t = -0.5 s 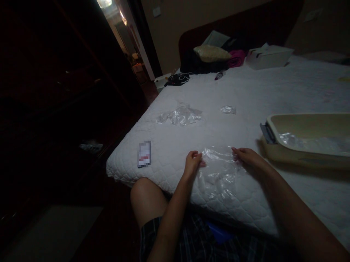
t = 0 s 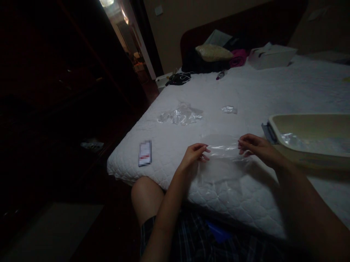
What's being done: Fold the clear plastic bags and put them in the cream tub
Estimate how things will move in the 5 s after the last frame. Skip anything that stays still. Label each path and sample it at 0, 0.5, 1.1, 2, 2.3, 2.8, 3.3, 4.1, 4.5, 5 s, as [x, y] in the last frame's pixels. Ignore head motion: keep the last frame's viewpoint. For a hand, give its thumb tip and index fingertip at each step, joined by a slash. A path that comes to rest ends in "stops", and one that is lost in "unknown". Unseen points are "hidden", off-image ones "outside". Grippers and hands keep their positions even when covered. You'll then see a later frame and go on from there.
clear plastic bag: [221, 162] [223, 167] [215, 169] [217, 162] [221, 165] [219, 167] [223, 163] [222, 156] [217, 159] [221, 152]
left hand: [208, 147]/[208, 147] [207, 143]/[206, 144] [203, 146]/[200, 149] [196, 165]/[200, 161] [202, 170]/[204, 166] [199, 168]/[202, 165] [192, 168]/[202, 165] [202, 167]/[203, 165] [204, 163]/[203, 164] [205, 164]/[204, 162]
right hand: [239, 142]/[240, 143] [238, 135]/[240, 138] [229, 153]/[231, 150] [233, 166]/[232, 164] [240, 177]/[238, 174] [232, 167]/[230, 165] [200, 182]/[198, 182] [209, 165]/[205, 158] [215, 160]/[212, 154] [212, 164]/[210, 165]

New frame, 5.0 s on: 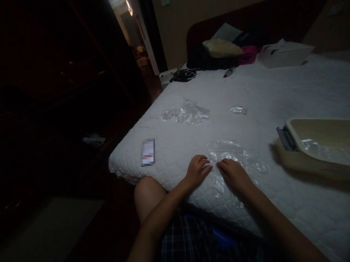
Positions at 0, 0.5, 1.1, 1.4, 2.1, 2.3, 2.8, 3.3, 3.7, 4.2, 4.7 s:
clear plastic bag: [230, 156] [231, 163] [231, 159] [226, 156] [227, 161] [234, 164] [234, 162] [230, 158] [230, 157] [236, 162] [230, 159]
left hand: [213, 168]/[211, 164] [213, 175]/[215, 174] [213, 176]/[215, 173] [213, 176]/[215, 174] [214, 176]/[217, 172] [215, 178]/[219, 172] [222, 182]/[226, 175] [222, 183]/[226, 178] [223, 182]/[226, 177] [222, 181]/[227, 176] [215, 177]/[217, 175]
right hand: [220, 168]/[217, 168] [226, 189]/[217, 186] [226, 174]/[222, 169] [223, 166]/[222, 162] [232, 169]/[227, 164] [244, 183]/[235, 178] [244, 188]/[233, 183] [234, 170]/[231, 162] [232, 169]/[230, 167] [268, 168]/[264, 156] [253, 179]/[243, 171]

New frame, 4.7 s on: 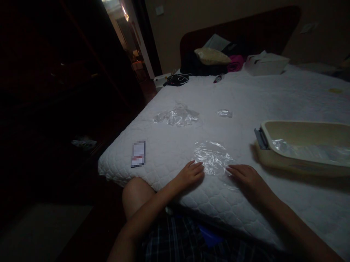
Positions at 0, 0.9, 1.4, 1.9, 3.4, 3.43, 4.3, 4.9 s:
left hand: [201, 176]/[203, 174] [208, 183]/[214, 176] [208, 183]/[213, 177] [208, 182]/[213, 176] [216, 184]/[218, 173] [216, 184]/[218, 173] [215, 184]/[217, 171] [204, 175]/[206, 167]
right hand: [234, 177]/[226, 170] [221, 171]/[220, 163] [216, 168]/[215, 166] [215, 170]/[213, 168] [225, 160]/[224, 159] [224, 160]/[223, 158] [226, 158]/[225, 153] [220, 158]/[224, 159]

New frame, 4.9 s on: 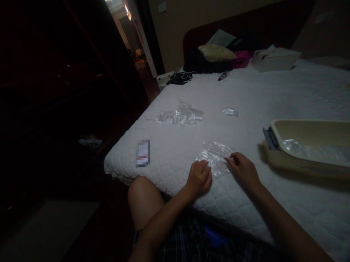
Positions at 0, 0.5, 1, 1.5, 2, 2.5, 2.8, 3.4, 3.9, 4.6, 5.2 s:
clear plastic bag: [215, 157] [212, 155] [213, 155] [214, 156] [214, 157] [213, 159] [213, 158] [212, 159] [214, 164] [213, 163] [209, 165]
left hand: [210, 175]/[212, 167] [221, 186]/[221, 173] [221, 185]/[222, 171] [213, 178]/[217, 167] [191, 150]/[193, 154] [202, 151]/[200, 153] [202, 151]/[200, 152] [202, 152]/[200, 153] [201, 153]/[201, 152] [197, 156]/[198, 156] [196, 156]/[199, 150]
right hand: [226, 159]/[230, 159] [230, 159]/[228, 156] [229, 161]/[228, 157] [227, 167]/[224, 164] [239, 154]/[237, 155] [231, 154]/[229, 154] [229, 153]/[229, 154] [227, 154]/[228, 154] [229, 155]/[230, 155] [234, 157]/[233, 153] [220, 169]/[215, 160]

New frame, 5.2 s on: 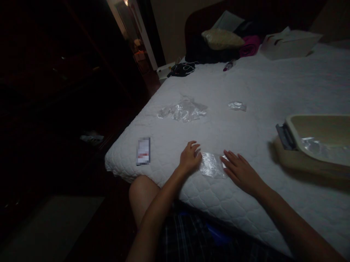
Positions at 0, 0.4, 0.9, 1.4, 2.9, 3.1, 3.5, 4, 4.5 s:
clear plastic bag: [213, 164] [213, 164] [217, 168] [214, 168] [220, 173] [219, 173] [219, 173] [211, 173] [213, 173]
left hand: [199, 154]/[202, 148] [200, 162]/[203, 156] [200, 163]/[201, 161] [198, 159]/[195, 163] [198, 171]/[205, 170] [196, 171]/[205, 169] [198, 170]/[204, 166] [202, 189]/[206, 175] [202, 187]/[206, 174]
right hand: [225, 169]/[220, 159] [225, 170]/[221, 158] [236, 162]/[240, 164] [228, 164]/[232, 156] [238, 171]/[234, 166] [236, 167]/[231, 156] [206, 194]/[207, 173] [210, 194]/[208, 172] [220, 188]/[218, 170]

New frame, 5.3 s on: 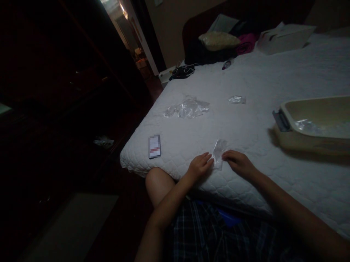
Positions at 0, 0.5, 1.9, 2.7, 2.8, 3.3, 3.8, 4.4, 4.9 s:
left hand: [210, 165]/[214, 162] [215, 159]/[218, 156] [213, 156]/[215, 155] [215, 152]/[214, 156] [214, 152]/[214, 156] [213, 153]/[213, 155] [211, 153]/[211, 155] [212, 156]/[214, 151] [218, 160]/[217, 152]
right hand: [227, 159]/[222, 160] [227, 157]/[223, 156] [222, 158]/[220, 155] [222, 151]/[223, 154] [221, 151]/[223, 153] [225, 145]/[224, 146] [213, 145]/[212, 147] [223, 148]/[221, 143] [224, 153]/[221, 150]

